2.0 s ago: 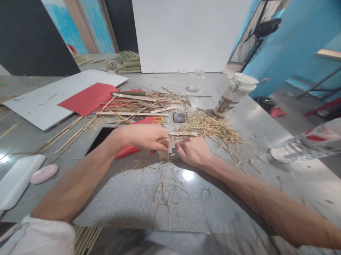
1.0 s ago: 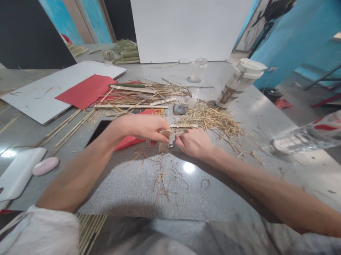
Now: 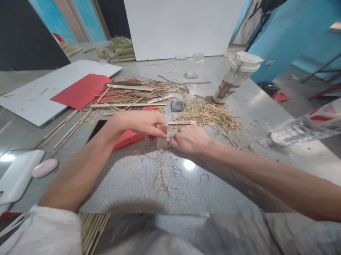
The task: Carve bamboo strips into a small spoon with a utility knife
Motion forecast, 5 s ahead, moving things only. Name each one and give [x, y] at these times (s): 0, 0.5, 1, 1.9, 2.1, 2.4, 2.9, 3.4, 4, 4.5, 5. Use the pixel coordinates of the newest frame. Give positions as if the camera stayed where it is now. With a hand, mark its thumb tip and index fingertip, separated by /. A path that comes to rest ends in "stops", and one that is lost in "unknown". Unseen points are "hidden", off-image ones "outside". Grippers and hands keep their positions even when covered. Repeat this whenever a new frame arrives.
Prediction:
short curved bamboo piece: [162, 138] [157, 136] [159, 138] [158, 136] [149, 126] [138, 123] [149, 144] [147, 144] [147, 137] [150, 138] [154, 137]
green and black utility knife: [170, 144] [172, 144] [170, 143] [169, 145] [171, 137] [188, 119] [185, 138] [182, 143] [179, 151] [177, 135] [170, 143]
left hand: [166, 138]/[160, 142] [160, 137]/[155, 143] [164, 139]/[158, 146] [162, 137]/[156, 141] [153, 125]/[154, 128] [136, 119]/[144, 118] [156, 152]/[157, 138] [154, 147]/[156, 140] [149, 133]/[153, 142] [156, 139]/[156, 139] [157, 140]/[159, 145]
right hand: [171, 137]/[181, 144] [173, 134]/[182, 141] [171, 135]/[181, 142] [169, 137]/[180, 144] [170, 125]/[183, 136] [175, 115]/[178, 125] [167, 140]/[173, 147] [164, 146]/[172, 154] [161, 159]/[169, 161] [172, 138]/[178, 144] [167, 146]/[170, 145]

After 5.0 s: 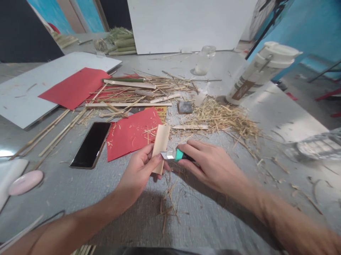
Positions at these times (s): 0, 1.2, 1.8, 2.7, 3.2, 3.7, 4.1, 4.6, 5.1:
short curved bamboo piece: [160, 148] [162, 147] [159, 146] [161, 148] [165, 150] [166, 156] [152, 149] [162, 155] [161, 156]
green and black utility knife: [180, 155] [180, 153] [182, 150] [183, 149] [215, 118] [207, 139] [194, 153] [185, 157] [183, 158]
left hand: [165, 152]/[166, 158] [163, 151]/[164, 161] [160, 148]/[159, 161] [161, 151]/[162, 163] [166, 159]/[163, 172] [162, 155]/[159, 159] [151, 147]/[155, 154] [161, 154]/[159, 164] [159, 155]/[158, 163]
right hand: [177, 160]/[178, 156] [179, 159]/[178, 151] [181, 154]/[178, 146] [181, 156]/[179, 147] [212, 119]/[211, 129] [192, 142]/[192, 144] [187, 156]/[186, 155] [178, 163]/[189, 163] [175, 165]/[187, 162]

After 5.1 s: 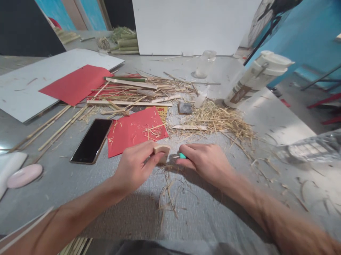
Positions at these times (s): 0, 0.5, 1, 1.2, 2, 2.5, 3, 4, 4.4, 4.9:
short curved bamboo piece: [162, 153] [163, 153] [164, 153] [164, 152] [163, 152] [163, 151] [163, 151] [172, 151] [172, 150] [168, 155]
green and black utility knife: [182, 156] [181, 157] [180, 157] [179, 157] [176, 159] [177, 157] [175, 159] [187, 166] [188, 166] [185, 171]
left hand: [160, 152]/[159, 160] [161, 152]/[163, 158] [163, 151]/[163, 157] [164, 151]/[164, 158] [163, 150]/[161, 157] [162, 150]/[162, 156] [162, 150]/[163, 155] unknown
right hand: [176, 162]/[186, 161] [172, 161]/[184, 159] [171, 159]/[182, 158] [170, 162]/[182, 159] [173, 164]/[178, 158] [172, 163]/[178, 156] [172, 163]/[178, 156] [178, 161]/[187, 170] [177, 162]/[189, 170] [171, 167]/[181, 172]

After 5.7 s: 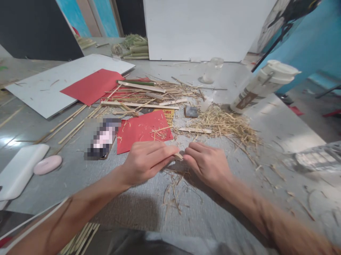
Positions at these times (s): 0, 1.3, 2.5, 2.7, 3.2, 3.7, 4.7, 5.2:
short curved bamboo piece: [177, 157] [179, 169] [182, 168] [182, 170] [182, 172] [182, 171] [166, 153] [169, 151]
green and black utility knife: hidden [207, 155] [206, 167] [207, 172] [208, 179] [207, 179] [197, 160] [186, 156]
left hand: [173, 157]/[180, 154] [178, 160]/[172, 172] [177, 168]/[181, 167] [176, 170]/[179, 170] [177, 174]/[180, 171] [178, 174]/[180, 172] [166, 149]/[168, 153] [168, 150]/[169, 147]
right hand: [181, 156]/[189, 162] [187, 159]/[185, 150] [183, 171]/[186, 168] [183, 173]/[185, 170] [185, 175]/[186, 174] [185, 174]/[184, 173] [182, 161]/[189, 162] [181, 156]/[188, 161]

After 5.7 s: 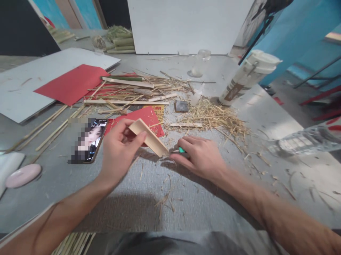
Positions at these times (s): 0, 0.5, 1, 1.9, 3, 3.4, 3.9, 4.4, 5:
short curved bamboo piece: [150, 138] [154, 144] [151, 138] [156, 141] [160, 144] [157, 141] [159, 142] [161, 142] [162, 142]
green and black utility knife: [182, 150] [190, 161] [187, 155] [179, 150] [180, 150] [188, 139] [178, 149] [182, 148] [192, 133]
left hand: [146, 133]/[142, 130] [147, 137]/[139, 132] [148, 132]/[141, 133] [164, 149]/[165, 145] [165, 150]/[165, 161] [163, 147]/[161, 158] [164, 146]/[162, 160] [165, 148]/[163, 163] [165, 152]/[163, 166]
right hand: [168, 155]/[181, 154] [173, 162]/[182, 161] [173, 156]/[182, 157] [173, 155]/[173, 146] [175, 154]/[180, 148] [184, 142]/[187, 140] [172, 155]/[180, 153] [174, 155]/[185, 152] [188, 134]/[199, 138]

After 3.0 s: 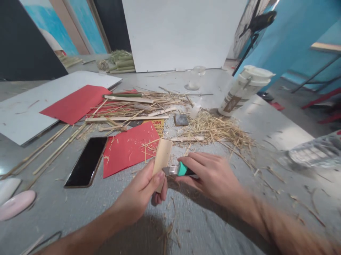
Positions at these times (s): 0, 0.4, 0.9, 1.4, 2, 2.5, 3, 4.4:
green and black utility knife: [182, 169] [190, 157] [181, 168] [184, 167] [194, 150] [185, 163] [184, 165] [182, 167]
right hand: [177, 175]/[183, 166] [185, 161]/[189, 158] [174, 176]/[182, 172] [176, 176]/[188, 170] [190, 152]/[201, 155] [178, 169]/[190, 169] [176, 174]/[188, 170] [181, 165]/[192, 165]

